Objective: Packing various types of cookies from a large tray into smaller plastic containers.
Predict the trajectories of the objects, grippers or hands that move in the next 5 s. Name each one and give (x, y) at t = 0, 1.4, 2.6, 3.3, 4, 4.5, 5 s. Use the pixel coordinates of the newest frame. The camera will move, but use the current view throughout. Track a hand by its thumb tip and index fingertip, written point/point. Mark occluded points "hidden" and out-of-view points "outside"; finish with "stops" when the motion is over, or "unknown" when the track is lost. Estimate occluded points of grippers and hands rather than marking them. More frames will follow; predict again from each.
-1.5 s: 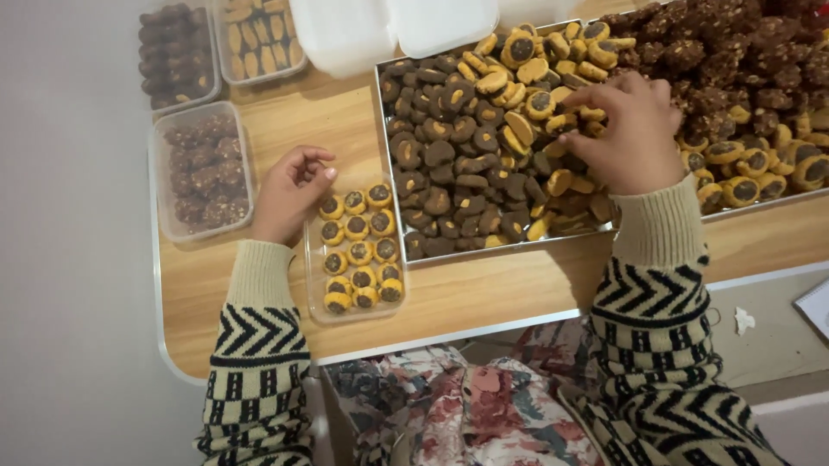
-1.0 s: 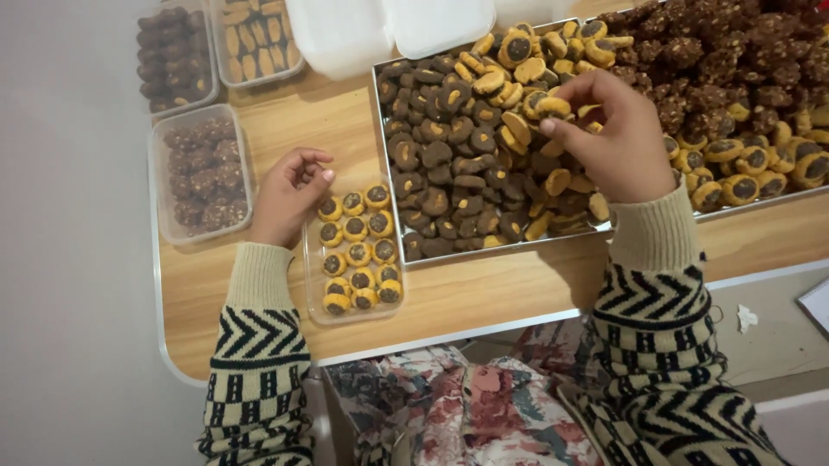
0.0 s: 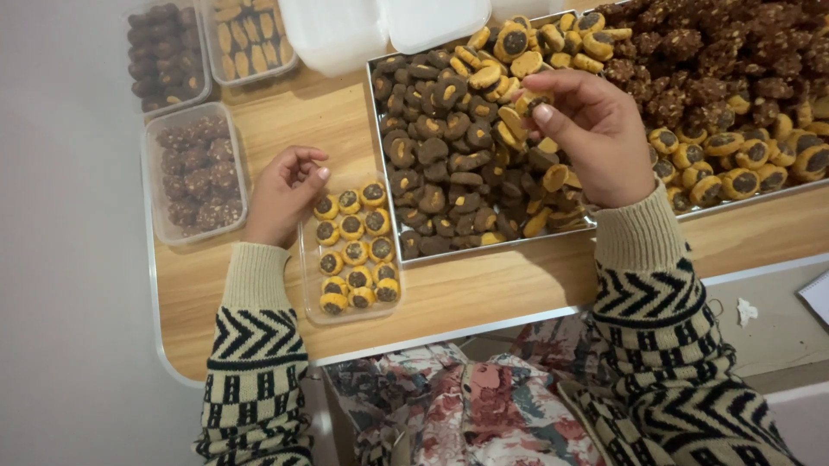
yellow cookie with chocolate center: (534, 104) (520, 107) (523, 112) (524, 118) (519, 114) stops
right hand: (535, 109)/(529, 84) (530, 114)/(519, 82) (520, 127)/(516, 92) (538, 102)/(519, 99) (530, 106)/(517, 92) (521, 120)/(517, 97) (535, 106)/(517, 87)

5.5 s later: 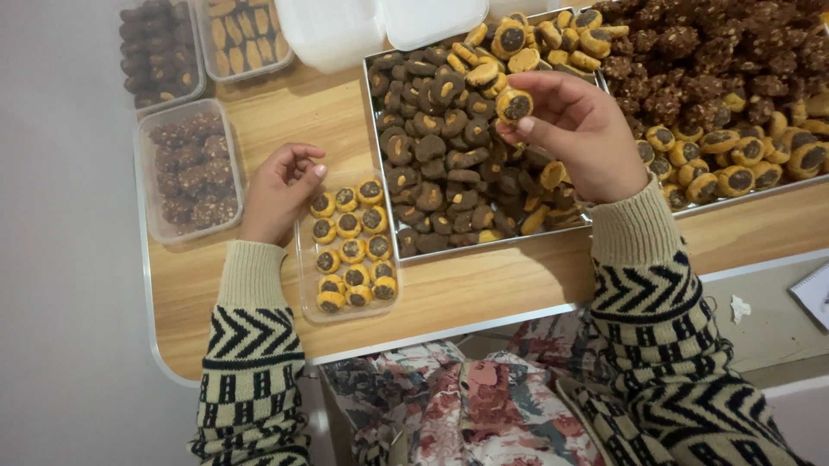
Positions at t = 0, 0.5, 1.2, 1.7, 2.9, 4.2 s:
yellow cookie with chocolate center: (514, 105) (517, 110) (516, 116) (512, 113) (396, 198) (372, 222)
right hand: (517, 123)/(510, 85) (519, 118)/(510, 88) (505, 137)/(503, 99) (523, 110)/(507, 88) (391, 211)/(363, 185) (384, 245)/(376, 253)

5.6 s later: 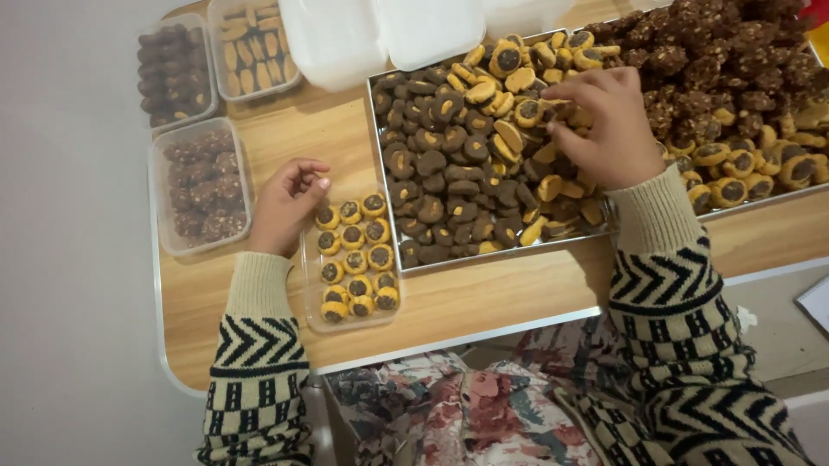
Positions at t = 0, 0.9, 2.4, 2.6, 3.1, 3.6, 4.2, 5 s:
yellow cookie with chocolate center: (549, 188) (549, 188) (549, 188) (549, 188) (547, 195) (541, 161) (548, 169) (548, 169)
right hand: (549, 123)/(544, 95) (531, 140)/(521, 100) (552, 134)/(550, 122) (555, 183)/(542, 163) (555, 201)/(546, 186) (545, 173)/(551, 164) (560, 136)/(557, 130) (536, 139)/(539, 105)

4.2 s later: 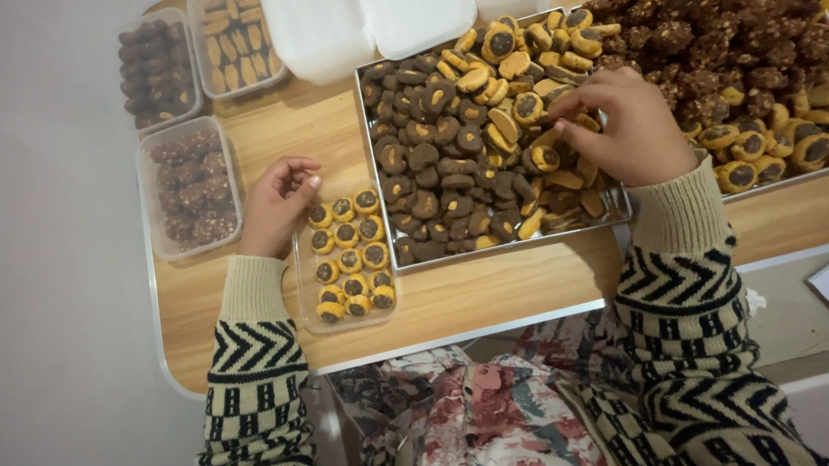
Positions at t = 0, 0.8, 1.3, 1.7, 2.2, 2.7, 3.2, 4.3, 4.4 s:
yellow cookie with chocolate center: (527, 107) (527, 107) (528, 112) (529, 112) (529, 115) (532, 107) (417, 209) (374, 252) (373, 252)
right hand: (556, 122)/(552, 116) (530, 126)/(533, 89) (532, 130)/(535, 96) (529, 131)/(538, 98) (525, 138)/(534, 103) (524, 126)/(547, 98) (415, 229)/(414, 193) (393, 269)/(373, 269) (389, 270)/(378, 267)

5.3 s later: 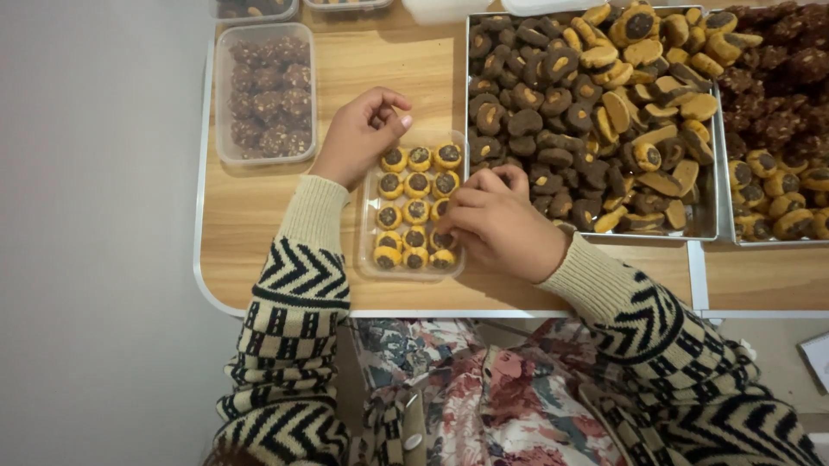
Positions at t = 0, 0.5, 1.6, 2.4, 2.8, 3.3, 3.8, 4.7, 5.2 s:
yellow cookie with chocolate center: (442, 211) (441, 212) (500, 192) stops
right hand: (451, 234)/(452, 232) (445, 243)/(440, 242) (632, 92)/(594, 97) (638, 125)/(627, 127) (659, 136)/(661, 130) (627, 132)/(622, 121) (590, 163)/(576, 151) (600, 154)/(591, 145) (618, 144)/(607, 136)

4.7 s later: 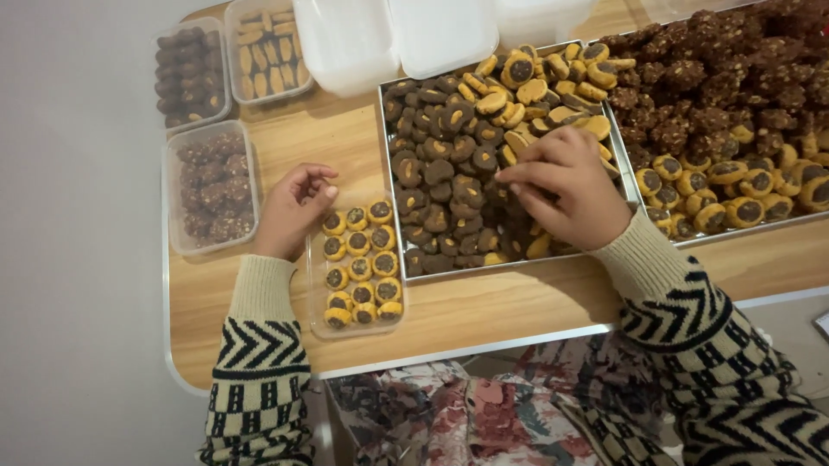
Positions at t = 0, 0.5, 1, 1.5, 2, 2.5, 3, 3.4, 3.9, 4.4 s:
left hand: (337, 190)/(333, 172) (334, 196)/(329, 174) (315, 184)/(314, 163) (299, 178)/(292, 161) (323, 179)/(319, 155) (335, 192)/(328, 167) (479, 219)/(477, 177) (493, 231)/(472, 187) (485, 224)/(479, 194) (476, 227)/(462, 207)
right hand: (514, 185)/(503, 179) (525, 174)/(512, 170) (526, 173)/(515, 168) (530, 171)/(520, 168) (536, 166)/(520, 163) (542, 164)/(527, 157) (522, 173)/(512, 142) (517, 181)/(506, 162) (507, 191)/(501, 175) (493, 220)/(489, 197)

